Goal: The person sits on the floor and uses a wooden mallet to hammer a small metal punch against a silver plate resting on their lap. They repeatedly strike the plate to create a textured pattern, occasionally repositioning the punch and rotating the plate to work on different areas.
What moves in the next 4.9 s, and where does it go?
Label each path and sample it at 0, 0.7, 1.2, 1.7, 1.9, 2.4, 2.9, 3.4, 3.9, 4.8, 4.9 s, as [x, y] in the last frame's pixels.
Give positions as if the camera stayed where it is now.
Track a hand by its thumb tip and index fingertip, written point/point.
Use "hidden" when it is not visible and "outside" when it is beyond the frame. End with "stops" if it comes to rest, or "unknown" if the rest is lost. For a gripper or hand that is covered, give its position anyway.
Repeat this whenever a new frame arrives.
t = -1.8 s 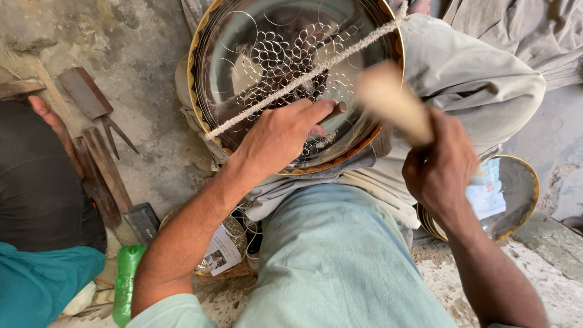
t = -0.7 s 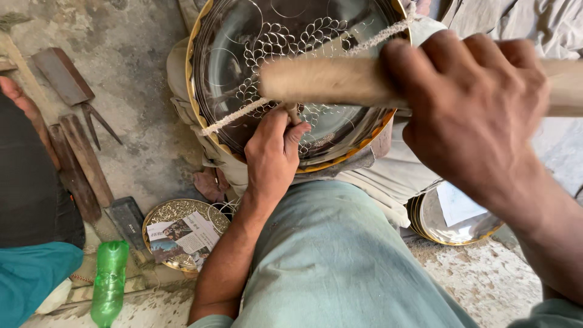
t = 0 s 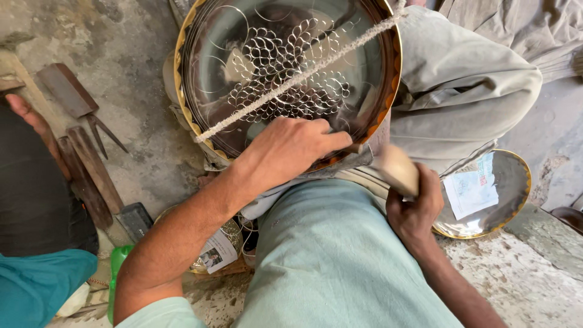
wooden mallet: [403, 175] [462, 115] [394, 73] [381, 86] [300, 73] [427, 101] [412, 167] [436, 109] [409, 101] [357, 89] [293, 89]
small metal punch with wooden handle: [340, 151] [316, 110] [290, 113] [256, 136] [255, 131] [298, 113] [335, 149] [297, 109] [299, 108] [261, 136] [257, 139]
left hand: [330, 144]/[343, 140] [306, 124]/[316, 100] [302, 124]/[293, 103] [283, 129]/[264, 125] [285, 128]/[270, 133] [303, 129]/[301, 106] [318, 145]/[329, 140] [301, 125]/[296, 99] [298, 125]/[297, 103] [281, 142]/[265, 144] [282, 139]/[266, 139]
right hand: [397, 177]/[415, 161] [430, 145]/[457, 123] [415, 99]/[407, 61] [312, 87]/[305, 57] [345, 87]/[319, 32] [428, 103]/[419, 70] [398, 182]/[406, 155] [432, 136]/[451, 104] [415, 108]/[406, 71] [297, 100]/[277, 77] [311, 77]/[289, 54]

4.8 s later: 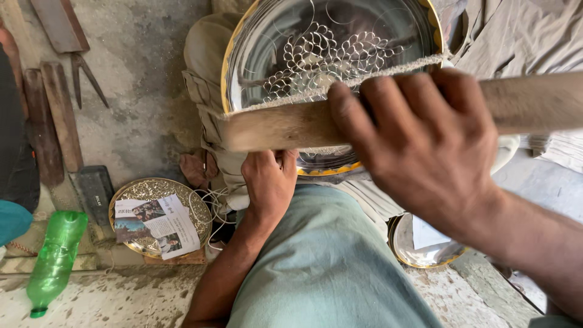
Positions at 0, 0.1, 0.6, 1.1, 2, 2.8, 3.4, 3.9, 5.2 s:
wooden mallet: [419, 114] [353, 97] [441, 131] [412, 191] [448, 102] [439, 150] [458, 98] [489, 107] hidden
small metal punch with wooden handle: [279, 131] [274, 133] [317, 121] [347, 156] [310, 117] [292, 134] outside outside [177, 102]
white rope: [335, 87] [335, 87] [335, 87] [335, 87] [335, 87] [335, 87] [335, 87] [335, 87] [330, 65]
left hand: [295, 142]/[279, 140] [299, 140]/[283, 135] [324, 138]/[316, 118] [331, 152]/[338, 151] [315, 134]/[309, 112] [305, 134]/[291, 126] outside outside [216, 98]/[191, 105]
right hand: [354, 108]/[344, 81] [373, 90]/[362, 63] [442, 132]/[436, 107] [394, 215]/[412, 190] [431, 140]/[455, 105] [421, 147]/[409, 110] [403, 122]/[435, 98] [429, 133]/[453, 112] [498, 124]/[523, 108]

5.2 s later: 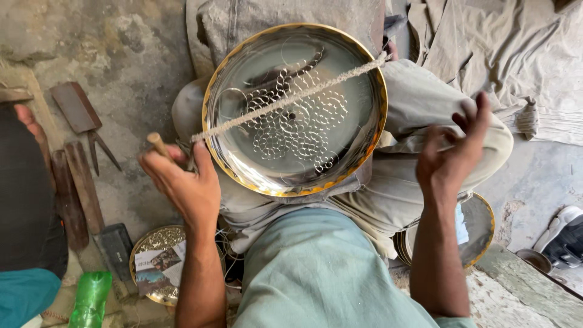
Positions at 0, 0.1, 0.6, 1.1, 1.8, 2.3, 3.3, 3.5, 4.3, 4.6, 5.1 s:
wooden mallet: hidden hidden hidden hidden [381, 172] [413, 182] [381, 147] [375, 137] [383, 197] [372, 216] [391, 182]
small metal punch with wooden handle: [168, 154] [180, 162] [170, 120] [177, 101] [232, 158] [326, 156] [290, 143] [275, 150] [321, 160] [326, 185] [316, 160]
white rope: [291, 99] [294, 100] [286, 85] [303, 75] stops
left hand: [200, 145]/[180, 155] [208, 157]/[195, 165] [211, 117]/[173, 103] [203, 96]/[194, 102] [256, 165]/[241, 152] [319, 166]/[331, 146] [299, 154]/[292, 137] [290, 152]/[276, 145] [311, 169]/[326, 153] [317, 176]/[327, 180] [301, 164]/[318, 153]
right hand: [451, 118]/[468, 100] [421, 125]/[432, 106] [369, 151]/[380, 113] [394, 71]/[404, 44] [379, 124]/[375, 123] [392, 216]/[413, 196] [395, 161]/[390, 132] [382, 134]/[371, 117] [384, 213]/[397, 182] [374, 226]/[391, 201] [383, 204]/[396, 177]

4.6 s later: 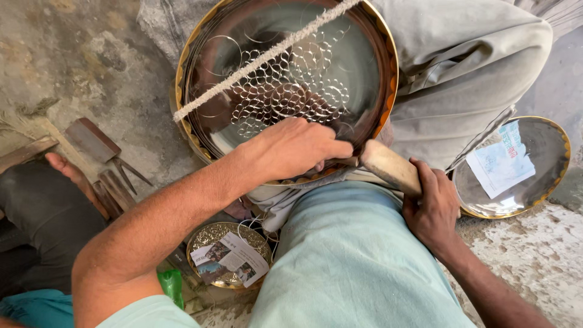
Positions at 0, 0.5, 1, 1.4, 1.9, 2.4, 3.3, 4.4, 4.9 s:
wooden mallet: [405, 178] [421, 138] [410, 107] [419, 114] [411, 121] [403, 168] [406, 91] [422, 100] [417, 156]
small metal punch with wooden handle: [341, 161] [322, 137] [273, 137] [279, 136] [311, 132] [332, 155] [276, 134] [291, 135] [320, 135]
left hand: [328, 155]/[341, 156] [307, 146]/[322, 129] [290, 141]/[273, 134] [295, 140]/[278, 129] [315, 146]/[314, 124] [315, 151]/[332, 143] [291, 140]/[273, 130] [303, 142]/[290, 125] [307, 149]/[323, 129]
right hand: [411, 188]/[425, 158] [415, 165]/[425, 130] [391, 108]/[366, 77] [419, 119]/[383, 83] [427, 153]/[424, 113] [406, 188]/[416, 156] [389, 98]/[371, 75] [415, 104]/[394, 67] [425, 170]/[421, 135]

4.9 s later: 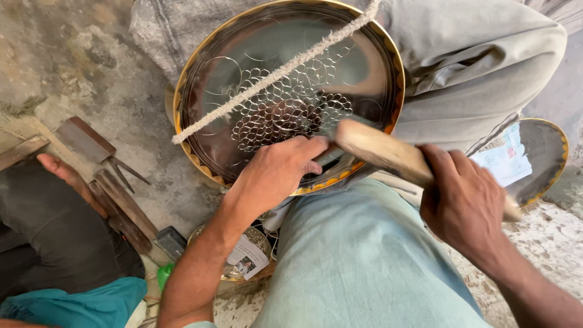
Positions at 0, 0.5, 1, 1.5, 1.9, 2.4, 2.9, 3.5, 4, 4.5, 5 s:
wooden mallet: [421, 168] [408, 147] [415, 124] [388, 140] [401, 105] [411, 136] [410, 186] [418, 128] [426, 125] [420, 125] [435, 131]
small metal punch with wooden handle: [323, 148] [323, 147] [281, 157] [281, 149] [281, 142] [311, 143] [337, 171] [293, 150] [277, 150] [292, 146] [263, 163]
left hand: [310, 161]/[327, 143] [311, 160]/[322, 143] [297, 156]/[279, 140] [280, 162]/[266, 151] [300, 156]/[283, 133] [311, 160]/[309, 139] [319, 173]/[333, 160] [307, 160]/[289, 141] [296, 154]/[278, 151] [306, 157]/[290, 145] [290, 159]/[276, 163]
right hand: [428, 182]/[426, 147] [418, 180]/[426, 146] [402, 126]/[385, 98] [389, 141]/[357, 110] [414, 129]/[409, 79] [433, 160]/[422, 125] [421, 203]/[430, 167] [409, 123]/[400, 95] [416, 128]/[392, 101] [422, 132]/[401, 102] [444, 160]/[450, 114]

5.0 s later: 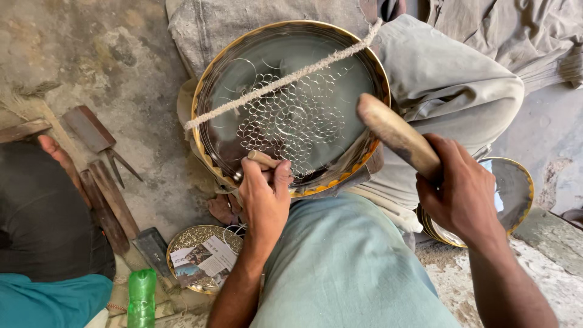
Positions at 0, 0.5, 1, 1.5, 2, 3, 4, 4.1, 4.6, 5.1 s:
wooden mallet: [414, 150] [298, 137] [417, 146] [407, 192] [407, 199] [412, 160] [416, 142] [429, 168] [409, 205] [407, 162]
small metal punch with wooden handle: [261, 161] [261, 173] [296, 150] [332, 166] [332, 166] [283, 146] [303, 150] [313, 154] [327, 160] [325, 160]
left hand: [285, 160]/[272, 163] [284, 168]/[266, 171] [308, 160]/[296, 147] [320, 175]/[335, 162] [325, 180]/[333, 159] [300, 160]/[290, 149] [312, 164]/[302, 150] [317, 167]/[311, 152] [321, 172]/[327, 157] [317, 170]/[322, 157]
right hand: [421, 176]/[427, 136] [328, 135]/[303, 104] [407, 142]/[394, 114] [407, 215]/[413, 187] [411, 214]/[422, 184] [418, 185]/[421, 146] [423, 150]/[404, 122] [422, 166]/[415, 141] [412, 218]/[416, 184] [407, 182]/[413, 156]

